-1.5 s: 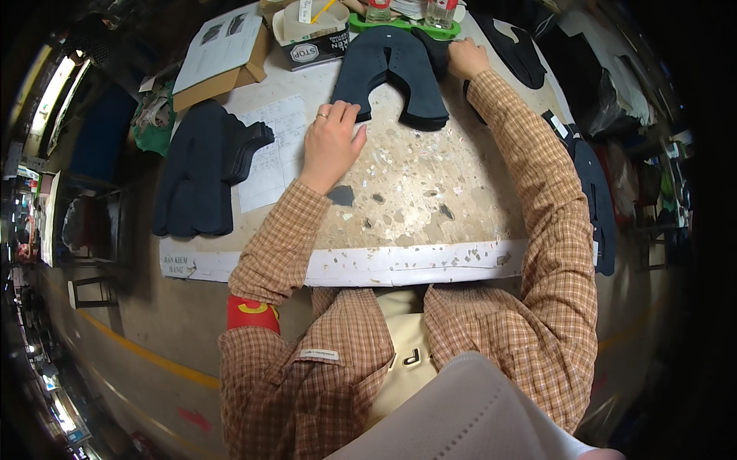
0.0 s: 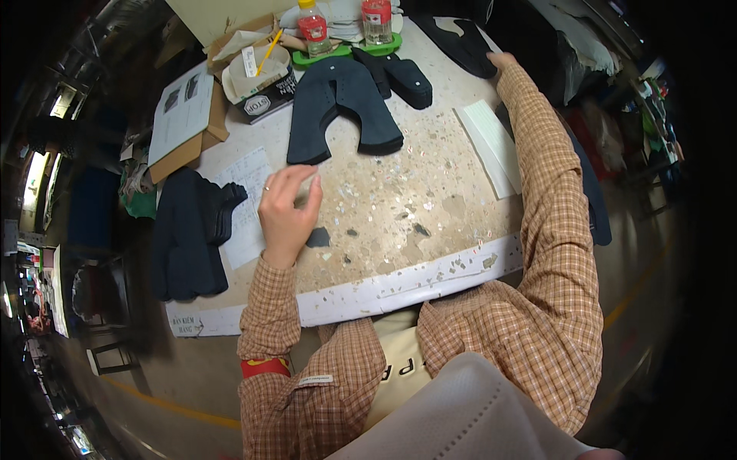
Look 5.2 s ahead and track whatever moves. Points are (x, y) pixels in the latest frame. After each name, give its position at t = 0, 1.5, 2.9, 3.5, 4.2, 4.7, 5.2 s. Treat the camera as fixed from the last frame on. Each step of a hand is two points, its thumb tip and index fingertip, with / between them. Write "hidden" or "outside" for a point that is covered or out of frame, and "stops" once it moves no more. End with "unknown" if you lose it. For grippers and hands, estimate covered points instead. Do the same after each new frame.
black leather shoe upper: (461, 44) (396, 181) (377, 216) (377, 216) (377, 216) (377, 216) (354, 209)
flat white board: (489, 147) (489, 147) outside hidden hidden hidden hidden
perforated Y-shaped black leather pieces: hidden hidden (333, 220) (333, 220) (331, 214) (482, 155) (473, 166)
black leather shoe tongue pieces: hidden hidden (349, 235) (343, 238) (335, 243) (486, 171) (486, 182)
left hand: (311, 180)/(310, 171) (260, 157)/(268, 155) (312, 174)/(316, 176) (305, 172)/(308, 173) (308, 176)/(303, 174) (316, 187)/(311, 186) (322, 190)/(320, 187)
right hand: (484, 57)/(496, 53) (423, 63)/(406, 46) outside outside (342, 220)/(332, 182) (489, 135)/(490, 116) (380, 193)/(373, 171)

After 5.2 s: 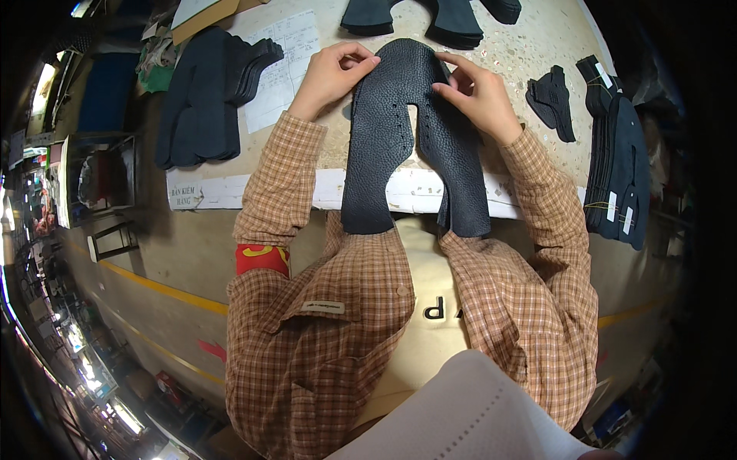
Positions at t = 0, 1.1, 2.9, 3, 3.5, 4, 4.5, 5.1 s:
black leather shoe upper: (410, 90) hidden (463, 118) stops
perforated Y-shaped black leather pieces: (549, 98) hidden (414, 89) (404, 100) (409, 118) (408, 65) (417, 68) (428, 73)
black leather shoe tongue pieces: (557, 120) hidden (420, 115) (414, 119) (404, 114) stops
left hand: (374, 65)/(371, 62) (372, 51)/(381, 32) (370, 50)/(380, 44) (372, 51)/(382, 44) (398, 121)/(402, 94) (394, 62)/(387, 55) (406, 78)/(401, 70) (413, 90)/(417, 71)

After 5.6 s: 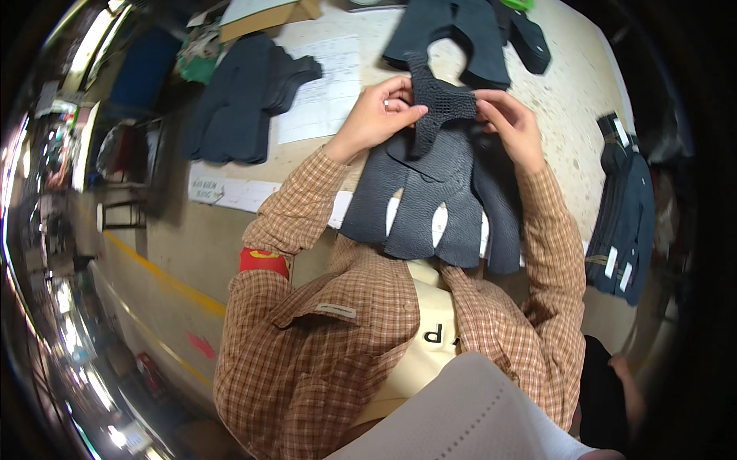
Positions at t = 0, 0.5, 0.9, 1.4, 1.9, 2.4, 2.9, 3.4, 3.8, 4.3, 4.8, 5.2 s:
perforated Y-shaped black leather pieces: (435, 103) (267, 57) (285, 68) (301, 69) (296, 71) stops
black leather shoe tongue pieces: (433, 159) (433, 159) (433, 159) (433, 159) (433, 159) (420, 135) (415, 93) (449, 115) (446, 120) (206, 115) (219, 127) (220, 130)
left hand: (422, 111)/(424, 88) (262, 60)/(260, 50) (290, 87)/(269, 70) (312, 77)/(324, 51) (354, 100)/(366, 75) (383, 124)/(389, 116) (401, 69)/(410, 66) (437, 99)/(442, 90) (447, 113)/(451, 93) (197, 101)/(195, 94) (214, 121)/(209, 116) (226, 124)/(209, 120)
right hand: (481, 105)/(473, 95) (485, 106)/(476, 99) (484, 107)/(478, 100) (482, 105)/(478, 98) (475, 109)/(470, 103) (455, 119)/(453, 112) (450, 131)/(446, 116) (471, 104)/(465, 89) (467, 111)/(463, 90) (519, 95)/(510, 83) (504, 98)/(496, 89) (515, 93)/(507, 85)

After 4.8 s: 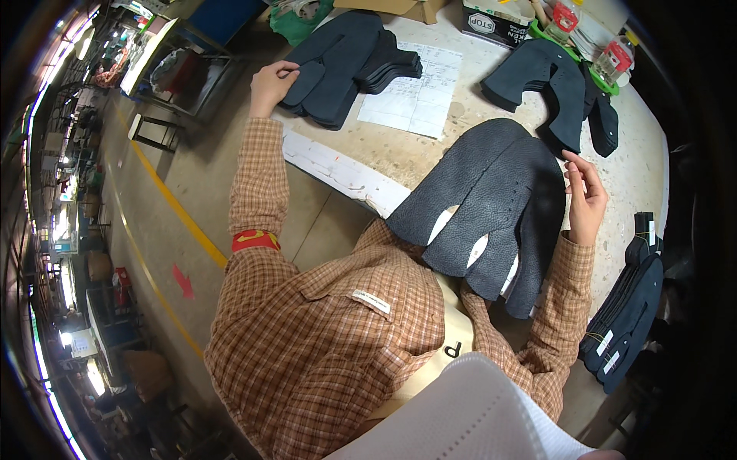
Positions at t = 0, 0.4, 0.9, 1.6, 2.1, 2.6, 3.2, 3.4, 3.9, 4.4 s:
black leather shoe upper: (522, 193) (522, 193) (522, 193) (551, 187) (561, 190) (570, 191) (572, 192) (554, 193) (546, 175) (544, 176)
left hand: (298, 74)/(294, 68) (309, 82)/(294, 72) (311, 84)/(292, 68) (549, 119)/(555, 98) (542, 138)/(543, 159) (539, 125)/(546, 164) (545, 127)/(547, 159) (542, 139)/(544, 151) (522, 102)/(530, 127) (521, 102)/(527, 130)
right hand: (569, 163)/(565, 153) (579, 163)/(575, 153) (578, 165)/(574, 154) (565, 163)/(562, 152) (562, 155)/(554, 144) (578, 160)/(549, 155) (582, 158)/(550, 153) (547, 153)/(541, 155) (561, 165)/(532, 159) (560, 164)/(526, 166)

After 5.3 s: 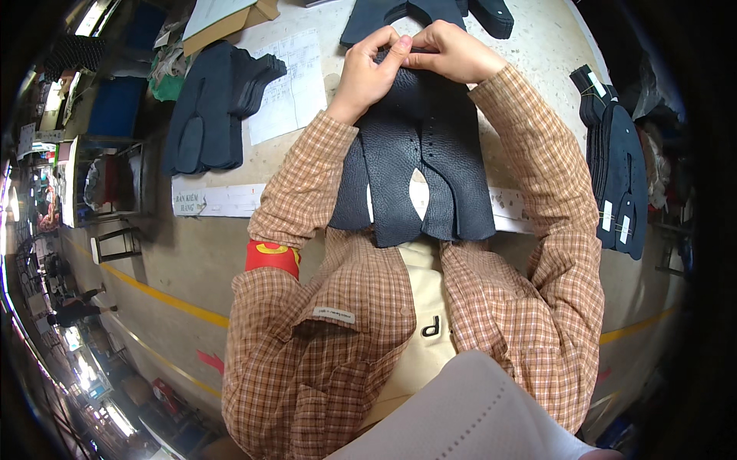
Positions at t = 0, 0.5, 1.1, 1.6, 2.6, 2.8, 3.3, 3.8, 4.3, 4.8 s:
black leather shoe upper: (420, 115) (411, 114) (418, 119) (423, 127) (423, 122) (429, 124) (441, 114) (440, 116) (438, 106) (443, 110)
left hand: (409, 40)/(400, 56) (383, 34)/(375, 53) (377, 34)/(369, 52) (377, 33)/(369, 52) (429, 78)/(430, 73) (438, 105)/(438, 93) (427, 165)/(424, 159) (413, 218)/(420, 215) (371, 267)/(373, 264) (433, 57)/(438, 72)
right hand: (400, 60)/(408, 57) (404, 98)/(409, 95) (446, 181)/(461, 190) (472, 242)/(477, 253) (418, 58)/(422, 55) (435, 46)/(441, 50) (449, 37)/(450, 47) (454, 35)/(456, 44) (453, 49)/(450, 50) (468, 69)/(458, 59)

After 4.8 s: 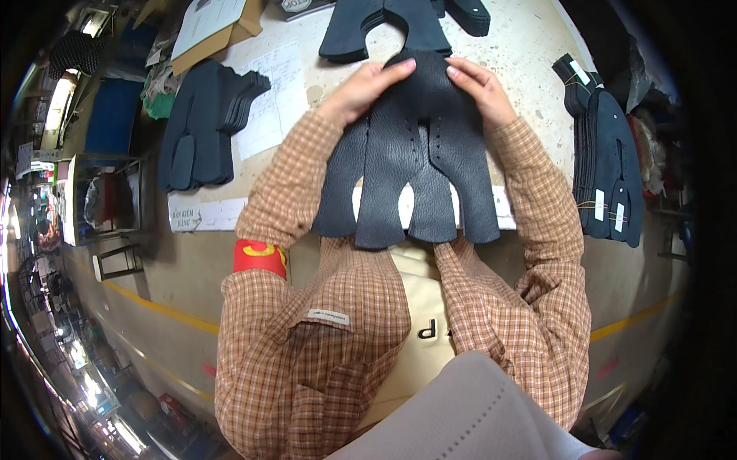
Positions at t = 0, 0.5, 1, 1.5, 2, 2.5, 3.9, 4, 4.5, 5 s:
black leather shoe upper: (424, 113) (419, 123) (420, 124) (423, 136) (425, 138) (422, 117) hidden hidden hidden hidden
black leather shoe upper: (348, 155) (348, 155) (348, 155) (348, 155) (348, 155) (348, 155) (419, 123) (416, 118) (413, 131) (414, 134)
left hand: (409, 61)/(417, 75) (387, 54)/(391, 88) (388, 57)/(398, 88) (410, 71)/(410, 102) (409, 71)/(406, 103) (366, 72)/(350, 64) (402, 71)/(410, 81) (393, 67)/(405, 76) (378, 64)/(404, 85) (379, 67)/(400, 92)
right hand: (446, 70)/(436, 61) (452, 66)/(426, 77) (450, 69)/(424, 82) (433, 69)/(416, 76) (434, 64)/(416, 83) (446, 76)/(444, 74) (446, 67)/(431, 71) (437, 70)/(424, 70) (440, 76)/(412, 88) (444, 77)/(415, 97)

